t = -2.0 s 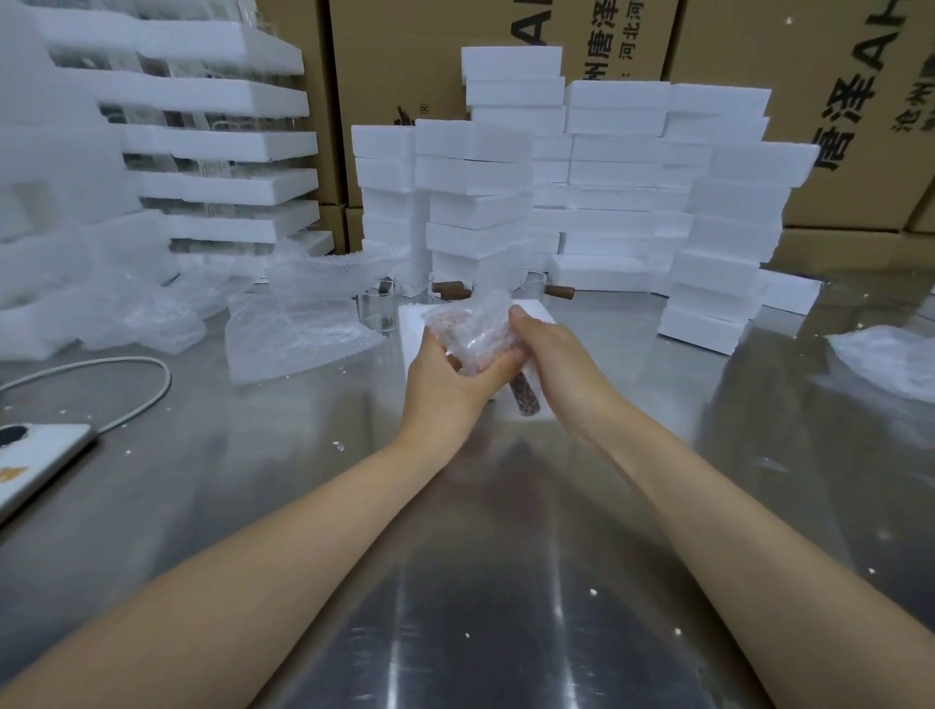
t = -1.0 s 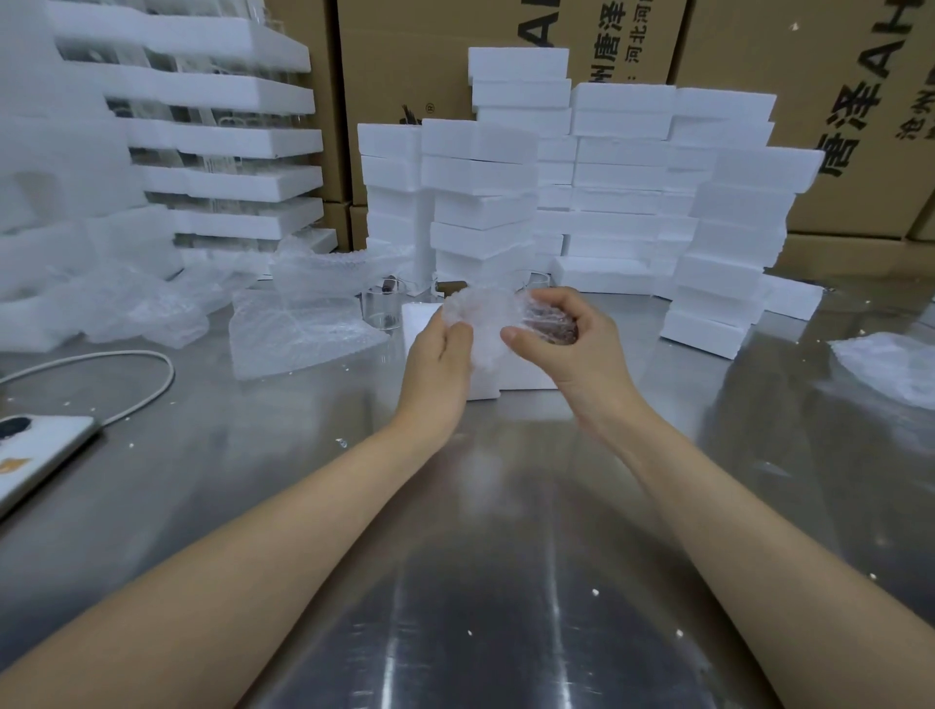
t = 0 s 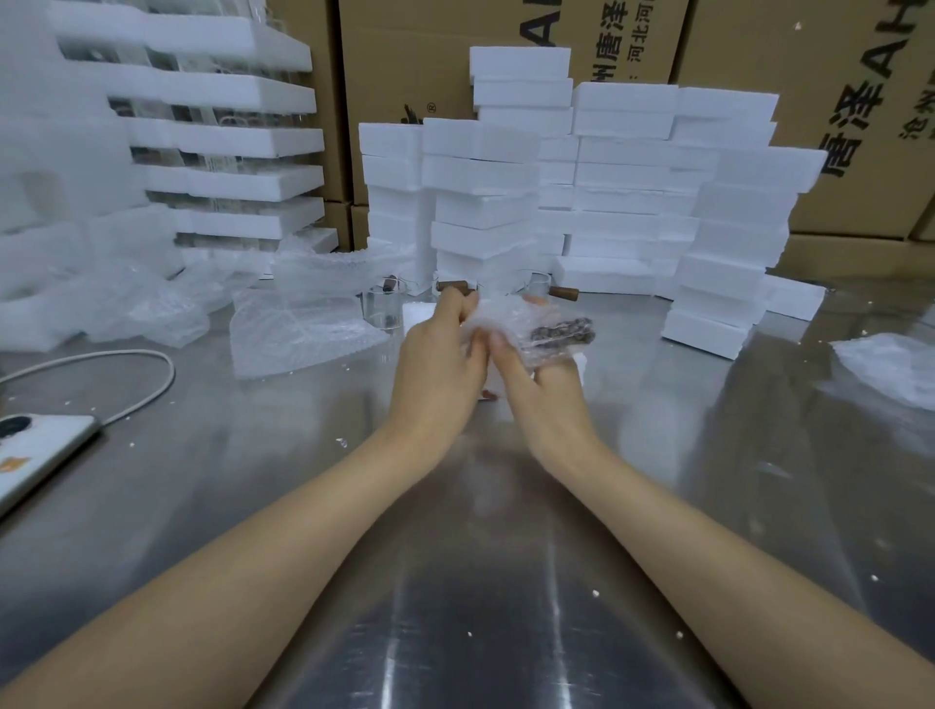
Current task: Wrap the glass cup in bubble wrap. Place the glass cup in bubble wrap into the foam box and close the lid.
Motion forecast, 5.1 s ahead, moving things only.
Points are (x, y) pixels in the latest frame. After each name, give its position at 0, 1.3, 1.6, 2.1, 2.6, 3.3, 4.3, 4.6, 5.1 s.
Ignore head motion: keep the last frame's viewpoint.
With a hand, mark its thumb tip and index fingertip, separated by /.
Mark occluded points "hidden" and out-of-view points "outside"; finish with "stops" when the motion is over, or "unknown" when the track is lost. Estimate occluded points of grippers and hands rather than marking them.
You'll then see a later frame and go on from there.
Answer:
glass cup with wooden handle: (507, 333) (431, 313) (396, 302) (423, 339) (436, 341) (426, 337) (472, 348) (472, 348) hidden
bubble wrap bag: (514, 325) (443, 322) (408, 311) (430, 339) (442, 333) (426, 332) (465, 343) (465, 343) hidden
white foam box half: (424, 322) (424, 322) (442, 363) (455, 359) (457, 353) (447, 354) (501, 377) (506, 379) (499, 389)
white foam box half: (577, 363) (520, 327) (548, 348) (548, 348) (548, 348) (532, 350) (566, 285) (529, 286) (501, 332)
left hand: (478, 332)/(486, 325) (404, 306)/(413, 315) (365, 285)/(379, 297) (416, 319)/(424, 323) (469, 338)/(444, 305) (459, 363)/(385, 265) (469, 402)/(434, 305) (479, 386)/(415, 277) (468, 334)/(438, 286)
right hand: (492, 331)/(488, 306) (518, 343)/(500, 320) (476, 397)/(453, 365) (448, 423)/(427, 433) (456, 412)/(439, 415) (561, 371)/(525, 329) (647, 294)/(650, 267) (595, 294)/(590, 298) (567, 318)/(569, 297)

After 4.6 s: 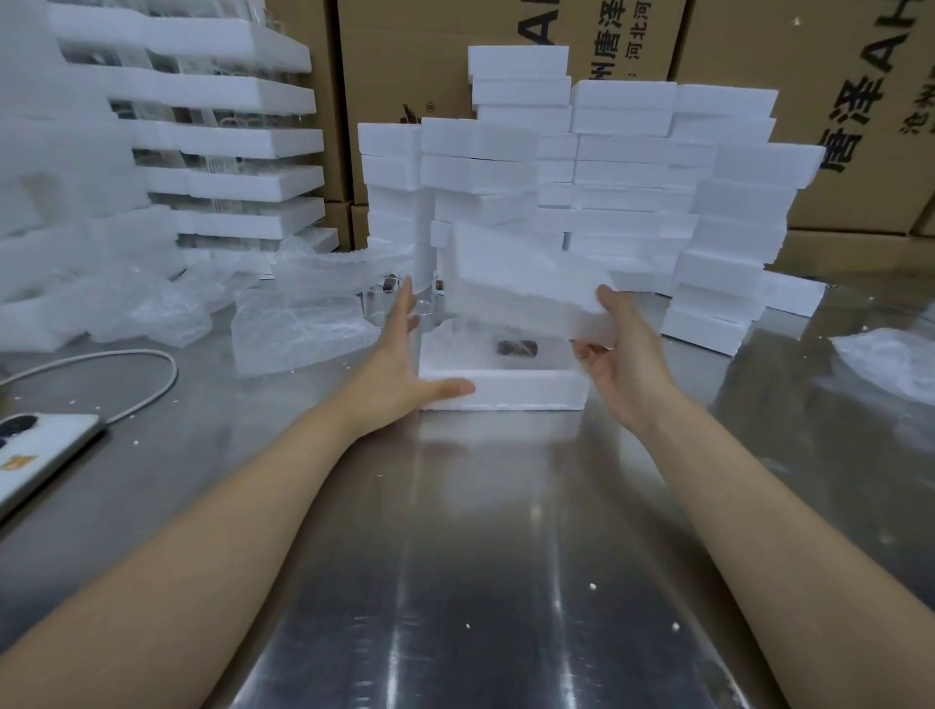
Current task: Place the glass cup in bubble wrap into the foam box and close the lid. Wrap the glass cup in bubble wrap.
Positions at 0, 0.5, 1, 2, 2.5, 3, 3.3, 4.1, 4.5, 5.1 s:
white foam box half: (504, 376) (497, 386) (498, 389) (498, 388) (521, 383) (519, 377) (515, 379) (508, 390) (510, 382) (555, 371)
white foam box half: (526, 284) (499, 329) (499, 335) (500, 332) (522, 325) (517, 320) (516, 325) (513, 335) (522, 330) (564, 316)
glass cup with wooden handle: (535, 285) (535, 285) (535, 285) (535, 285) (581, 313) (628, 341) (657, 358) (669, 357) stops
left hand: (478, 383)/(414, 275) (467, 332)/(437, 284) (457, 333)/(443, 290) (458, 373)/(437, 305) (480, 384)/(450, 309) (480, 371)/(442, 304) (481, 371)/(439, 303) (446, 368)/(452, 320) (445, 375)/(461, 349) (455, 377)/(463, 369)
right hand: (593, 291)/(587, 295) (565, 315)/(568, 294) (549, 331)/(555, 317) (595, 309)/(594, 304) unknown

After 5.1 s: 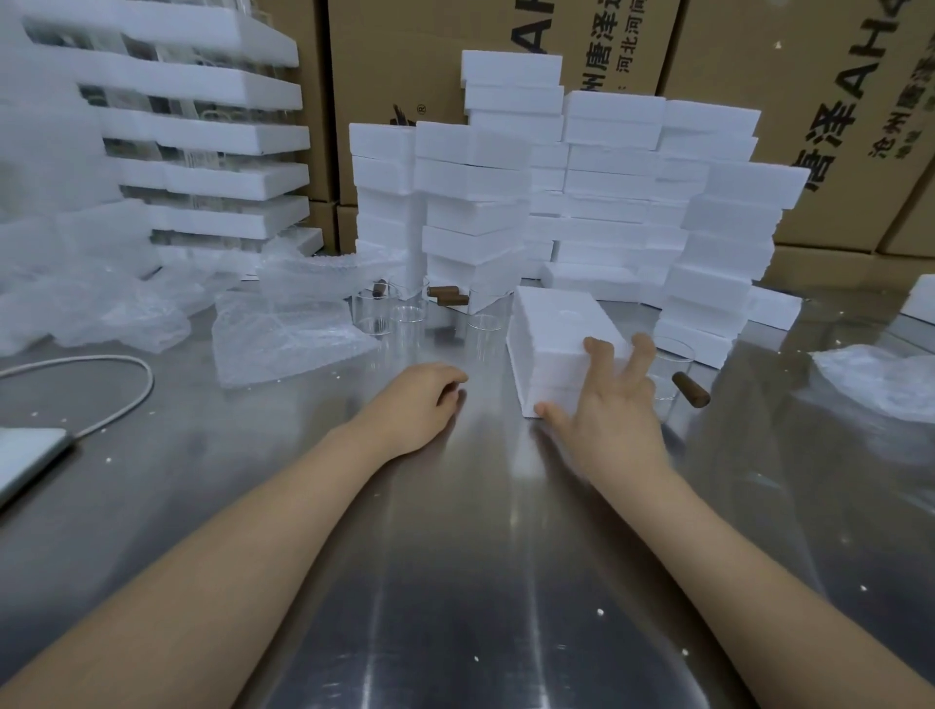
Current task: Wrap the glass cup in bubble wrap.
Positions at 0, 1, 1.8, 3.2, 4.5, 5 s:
white foam box half: (555, 386) (530, 316) (554, 318) stops
white foam box half: (565, 330) (539, 280) (550, 278) stops
white foam box half: (755, 184) (755, 184) (755, 184) (744, 181) (494, 361) (470, 365)
white foam box half: (732, 221) (732, 221) (732, 221) (732, 221) (726, 214) (585, 289)
left hand: (450, 388)/(457, 380) (451, 384)/(466, 389) (451, 385)/(466, 385) (450, 383)/(466, 385) (511, 409)/(473, 398) (495, 399)/(480, 402)
right hand: (543, 402)/(590, 337) (550, 343)/(568, 277) (544, 372)/(547, 374) (713, 172)/(774, 162) (714, 228)/(752, 211) (571, 349)/(591, 336)

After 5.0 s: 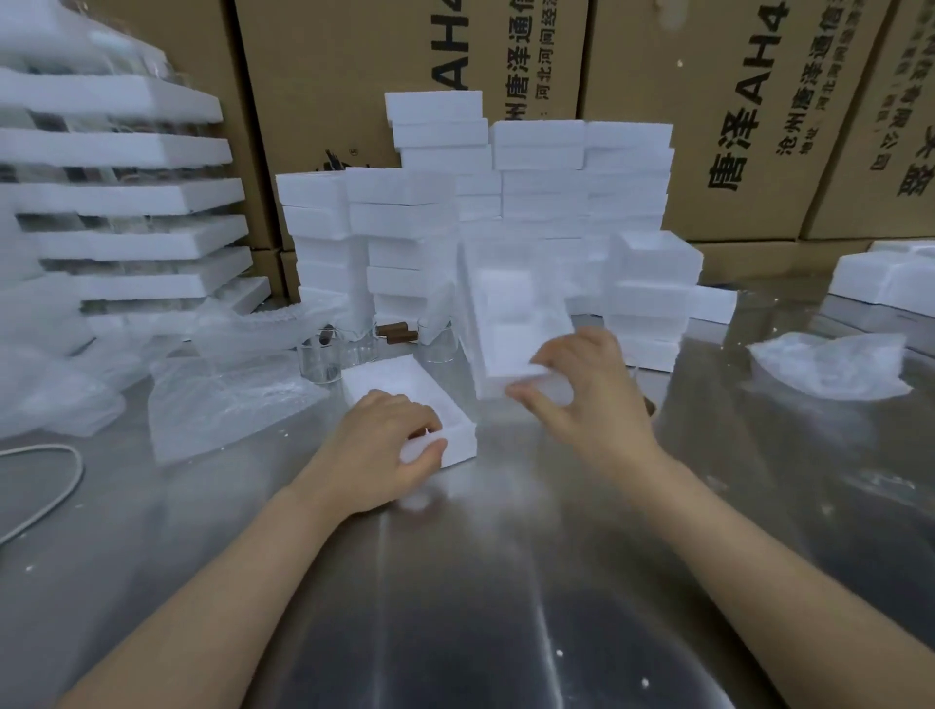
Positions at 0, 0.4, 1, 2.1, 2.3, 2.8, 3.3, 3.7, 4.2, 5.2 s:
glass cup with wooden handle: (608, 384) (608, 384) (604, 371) (458, 357) (437, 364) (454, 354) (470, 356) (473, 350) (473, 355) (479, 372)
white foam box half: (413, 409) (391, 422) (372, 413) (352, 435) stops
white foam box half: (514, 322) (474, 403) (482, 410) (411, 401) stops
left hand: (443, 439)/(431, 442) (434, 445)/(382, 461) (486, 456)/(491, 405) (477, 399)/(480, 408) (475, 402)/(488, 406) (462, 398)/(481, 408) (477, 401)/(494, 406) (475, 404)/(490, 392) (482, 412)/(486, 388) (488, 414)/(472, 404)
right hand: (511, 380)/(530, 363) (484, 450)/(509, 437) (581, 351)/(579, 349) (481, 437)/(447, 387) (479, 441)/(458, 395) (463, 450)/(467, 405) (459, 439)/(477, 405) (467, 436)/(453, 399) (475, 443)/(450, 402) (463, 457)/(429, 418)

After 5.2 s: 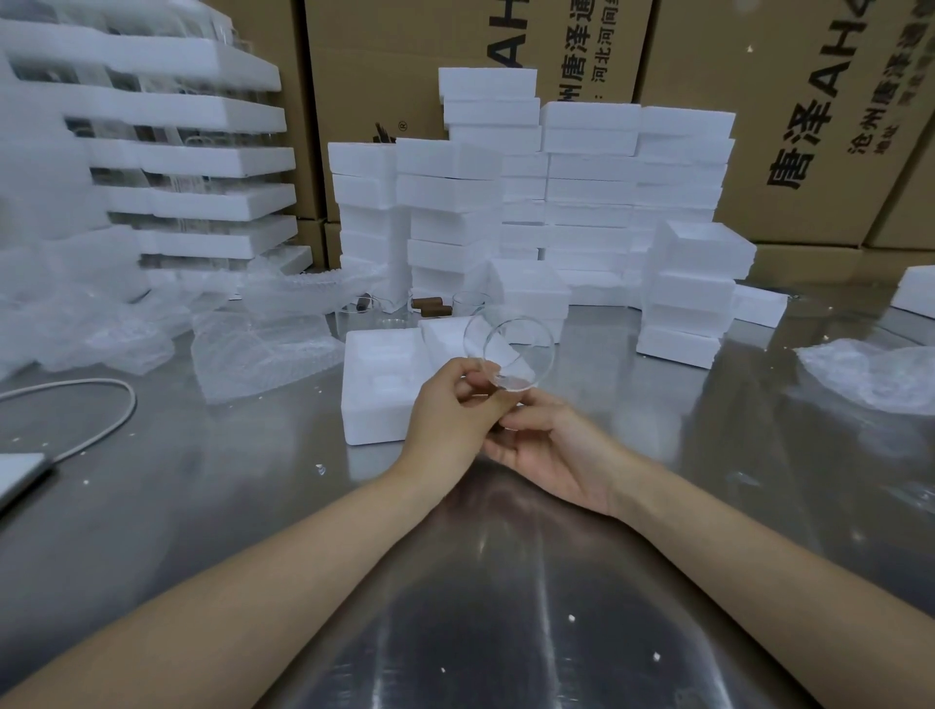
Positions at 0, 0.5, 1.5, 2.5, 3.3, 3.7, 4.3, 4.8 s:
glass cup with wooden handle: (511, 348) (512, 342) (509, 333) (531, 328) (538, 338) (541, 334) (556, 347) (507, 376)
bubble wrap bag: (262, 357) (262, 357) (262, 357) (262, 357) (262, 348) (331, 335) (422, 340) (442, 364)
left hand: (518, 386)/(503, 375) (515, 374)/(491, 370) (497, 368)/(502, 359) (498, 367)/(501, 342) (267, 374)/(275, 383) (338, 282)/(338, 261) (416, 309)/(424, 309) (460, 334)/(467, 336)
right hand: (490, 426)/(460, 383) (488, 416)/(465, 390) (517, 378)/(513, 350) (521, 360)/(540, 333) (570, 327)/(509, 378) (545, 338)/(538, 344) (555, 338)/(552, 352) (539, 335)/(520, 361)

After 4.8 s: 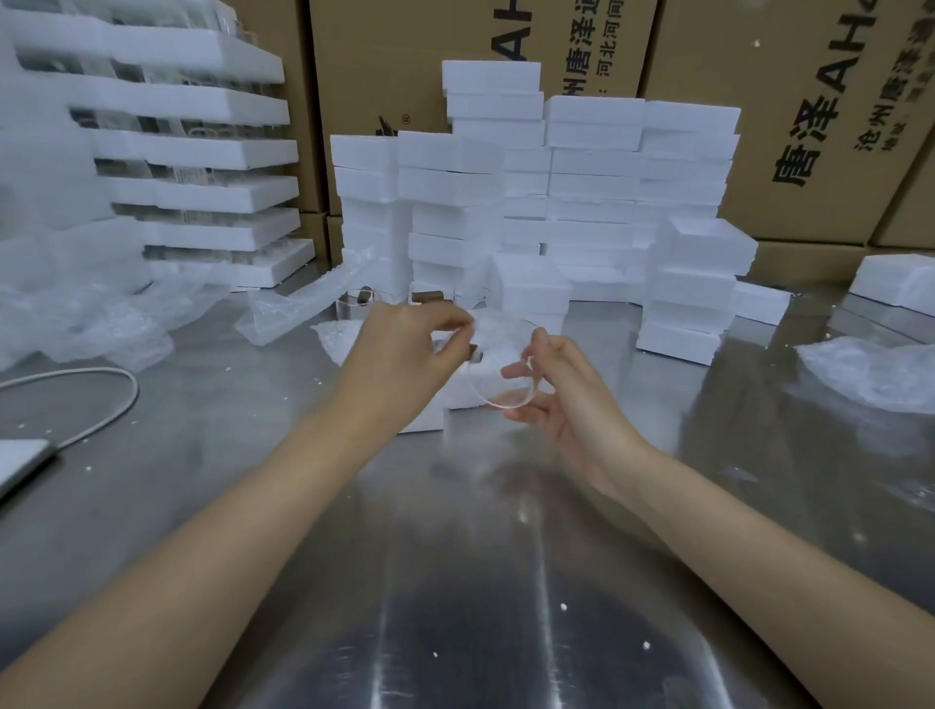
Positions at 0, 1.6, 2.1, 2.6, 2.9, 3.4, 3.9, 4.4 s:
glass cup with wooden handle: (504, 368) hidden (495, 343) (476, 354) (403, 315) (488, 358) (566, 364) (529, 371)
bubble wrap bag: (438, 355) (528, 386) (554, 406) (523, 377) (443, 312) (528, 328) (572, 351) (536, 358)
left hand: (458, 326)/(465, 328) (629, 495)/(620, 480) (478, 375)/(493, 280) (450, 337)/(444, 262) (374, 325)/(387, 287) (462, 352)/(486, 319) (517, 331)/(522, 339) (512, 353)/(512, 365)

